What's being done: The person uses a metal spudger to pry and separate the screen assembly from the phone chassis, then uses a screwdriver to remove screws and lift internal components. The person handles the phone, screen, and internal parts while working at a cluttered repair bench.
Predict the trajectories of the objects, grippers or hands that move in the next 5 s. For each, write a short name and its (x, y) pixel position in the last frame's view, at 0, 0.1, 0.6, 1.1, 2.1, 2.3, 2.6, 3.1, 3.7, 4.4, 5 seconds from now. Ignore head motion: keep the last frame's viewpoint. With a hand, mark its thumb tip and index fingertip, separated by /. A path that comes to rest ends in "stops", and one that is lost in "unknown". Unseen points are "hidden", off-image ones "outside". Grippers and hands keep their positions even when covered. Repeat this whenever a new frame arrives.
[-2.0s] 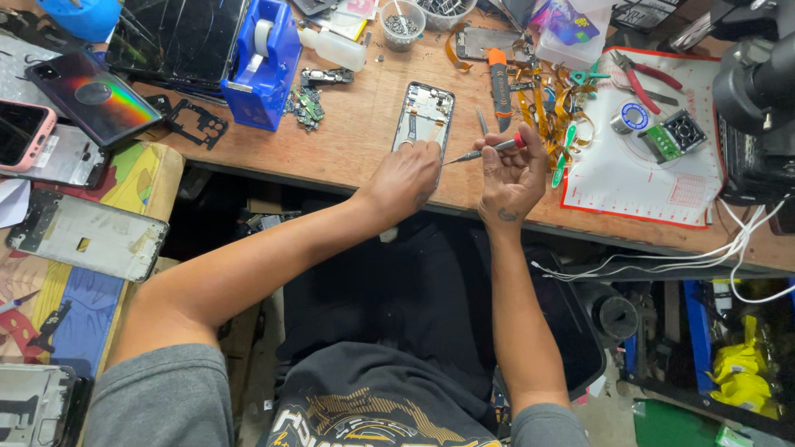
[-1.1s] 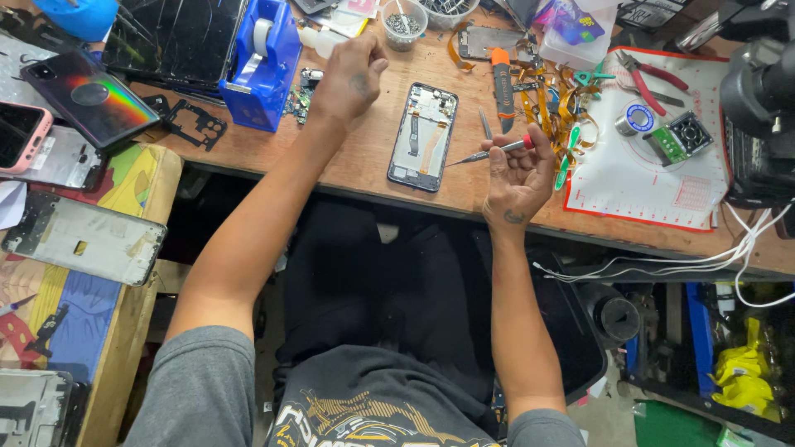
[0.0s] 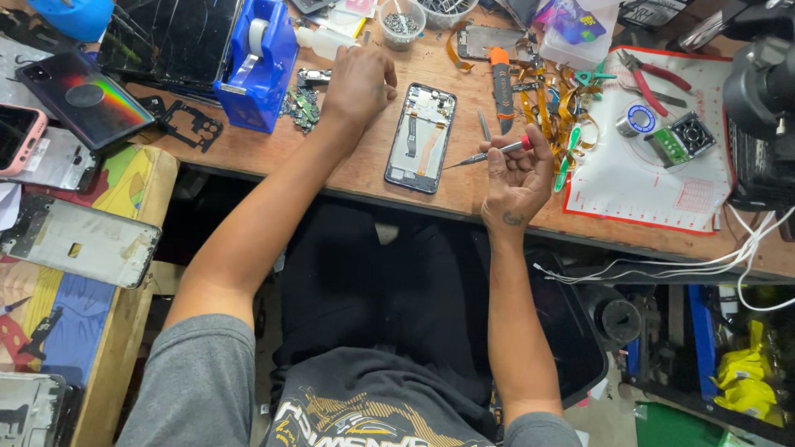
red-capped precision screwdriver: (492, 153) (492, 153) (494, 153) (484, 160) (442, 170) (442, 163) (430, 169) (433, 174) (431, 176) (453, 162) (471, 161)
left hand: (393, 93)/(389, 91) (394, 91)/(390, 91) outside (424, 200)/(426, 171) (424, 197)/(418, 177) (423, 198)/(418, 177) (423, 198)/(417, 178) (422, 200)/(418, 181) (420, 201)/(414, 182) (422, 196)/(416, 178) (424, 190)/(427, 187)
right hand: (493, 152)/(529, 128) (492, 153)/(529, 128) (494, 153)/(531, 128) (485, 161)/(526, 136) (441, 172)/(463, 143) (438, 168)/(468, 131) (427, 180)/(448, 143) (446, 167)/(458, 140) (446, 167)/(467, 139) (460, 165)/(495, 127) (470, 164)/(509, 130)

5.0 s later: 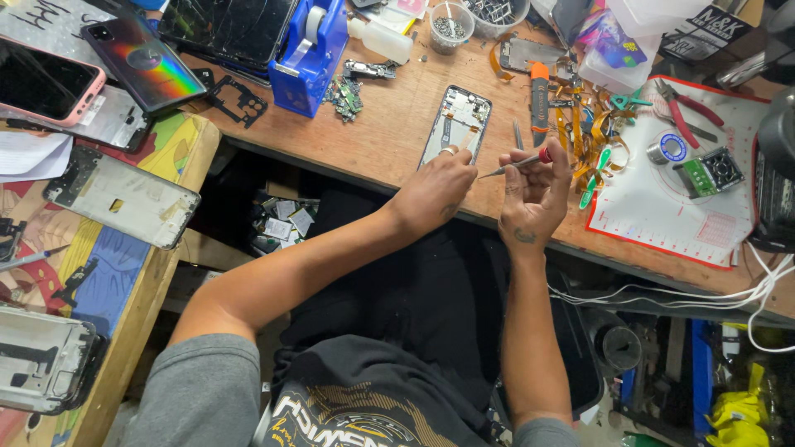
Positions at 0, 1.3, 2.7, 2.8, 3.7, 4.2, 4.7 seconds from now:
red-capped precision screwdriver: (517, 164) (521, 166) (522, 179) (518, 182) (508, 174) stops
iridescent phone back cover: (144, 62) (144, 62) (144, 62) (144, 62) (144, 62) (152, 67) (216, 56)
left hand: (459, 189)/(462, 186) (441, 185)/(446, 169) (461, 63)/(447, 61) (461, 29)/(443, 30) (359, 132)/(357, 114) (371, 152)/(372, 141) (371, 154)/(372, 156)
right hand: (508, 169)/(553, 140) (513, 166)/(567, 144) (515, 175)/(548, 174) (512, 180)/(538, 183) (320, 115)/(329, 97) (152, 125)/(182, 65) (267, 120)/(253, 52)

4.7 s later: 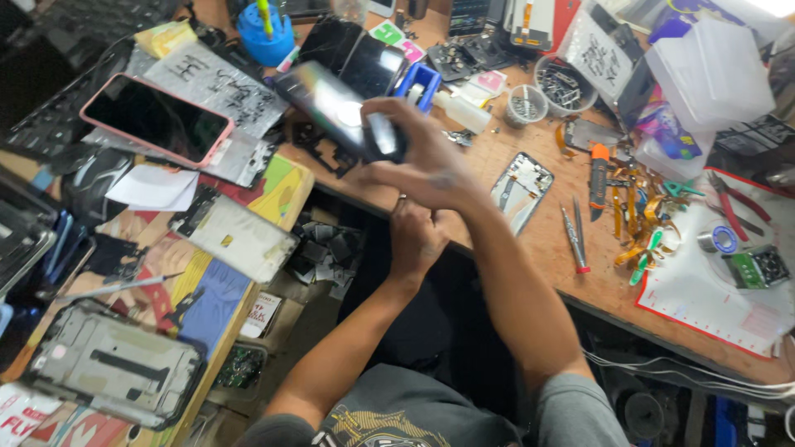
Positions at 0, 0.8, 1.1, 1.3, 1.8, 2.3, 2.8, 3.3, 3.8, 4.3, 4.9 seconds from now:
red-capped precision screwdriver: (574, 241) (574, 241) (574, 241) (574, 241) (574, 241) (568, 236) (590, 244) (591, 267) (581, 262) (569, 241) (580, 243)
left hand: (440, 204)/(441, 206) (439, 200)/(444, 193) (438, 200)/(443, 192) (440, 200)/(445, 192) (440, 198)/(443, 192) (494, 250)/(499, 224) (514, 254)/(513, 233) stops

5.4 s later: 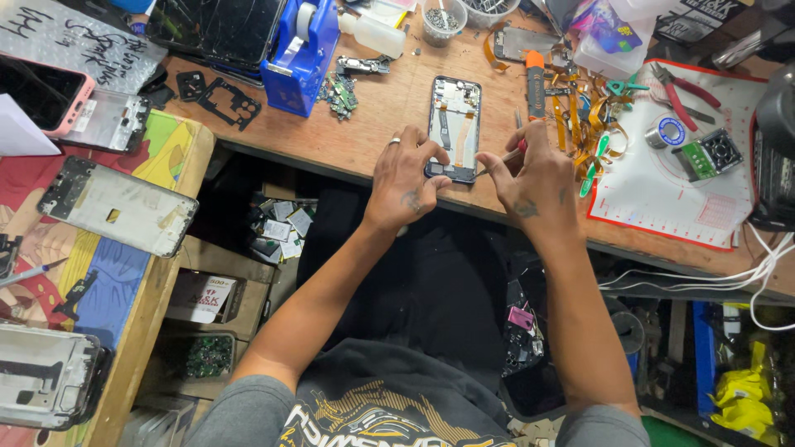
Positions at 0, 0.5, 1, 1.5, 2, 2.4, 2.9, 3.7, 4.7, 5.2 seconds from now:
red-capped precision screwdriver: (503, 158) (501, 163) (496, 165) (505, 162) (507, 166) (523, 165) (526, 159) (530, 158) (499, 174) (497, 174)
left hand: (448, 184)/(442, 162) (448, 184)/(442, 164) (446, 181)/(441, 162) (458, 189)/(456, 165) (470, 184)/(470, 178) (469, 184)/(467, 180) (471, 174)/(460, 170) outside (439, 190)/(439, 161) (432, 161)/(433, 142)
right hand: (480, 161)/(513, 145) (482, 167)/(508, 148) (482, 176)/(508, 148) (479, 168)/(512, 146) (483, 169)/(512, 149) (511, 168)/(533, 148) (516, 156)/(543, 153) (514, 157)/(537, 157) (488, 172)/(514, 152) (488, 172)/(512, 152)

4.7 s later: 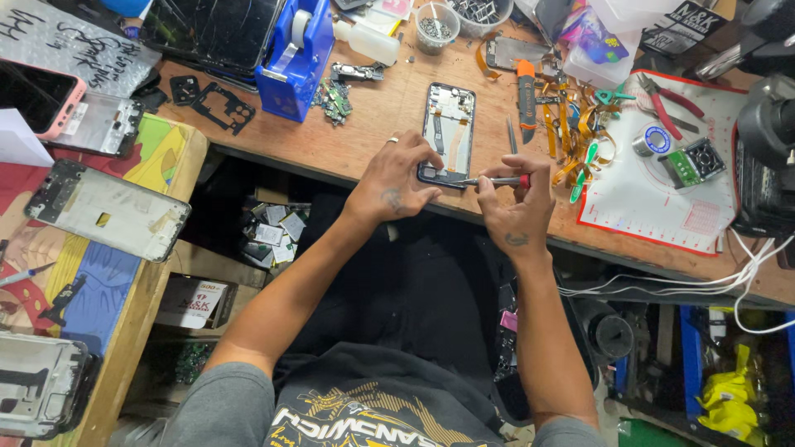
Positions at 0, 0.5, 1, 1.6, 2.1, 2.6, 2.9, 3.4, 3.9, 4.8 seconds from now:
red-capped precision screwdriver: (496, 181) (495, 181) (500, 181) (500, 182) (491, 179) (488, 179) (475, 172) (481, 165) (483, 163) (482, 173)
left hand: (435, 196)/(436, 168) (429, 167)/(430, 149) (436, 145)/(428, 141) (435, 11)/(441, 7) (438, 194)/(443, 171) (439, 191)/(440, 173) (439, 189)/(439, 172) (440, 189)/(440, 173) (440, 189)/(439, 172) (428, 187)/(435, 171)
right hand: (484, 179)/(509, 160) (484, 179)/(508, 160) (489, 177)/(512, 161) (491, 179)/(513, 164) (480, 179)/(502, 158) (477, 179)/(497, 159) (457, 168)/(482, 160) (457, 174)/(489, 158) (460, 171)/(485, 152) (468, 185)/(493, 157)

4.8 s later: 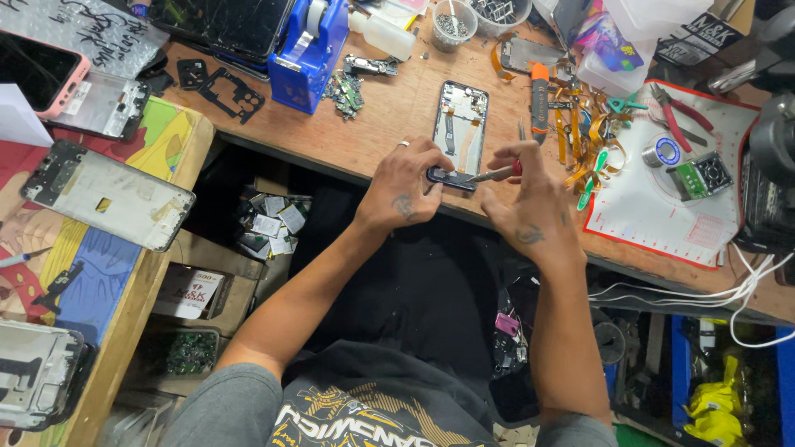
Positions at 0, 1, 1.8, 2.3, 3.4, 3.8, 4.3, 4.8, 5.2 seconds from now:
red-capped precision screwdriver: (494, 174) (499, 174) (518, 176) (509, 174) (520, 172) (518, 166) (510, 143) stops
left hand: (438, 185)/(446, 170) (450, 190)/(450, 174) (454, 187)/(451, 183) (449, 186)/(457, 173) (444, 16)/(448, 17) (440, 166)/(441, 149) (441, 185)/(442, 162) (442, 188)/(439, 160) (440, 192)/(438, 163)
right hand: (480, 186)/(507, 159) (487, 180)/(509, 156) (512, 177)/(528, 175) (504, 175)/(516, 175) (516, 175)/(522, 172) (514, 176)/(519, 165) (468, 192)/(484, 165) (450, 192)/(461, 166) (456, 191)/(463, 168)

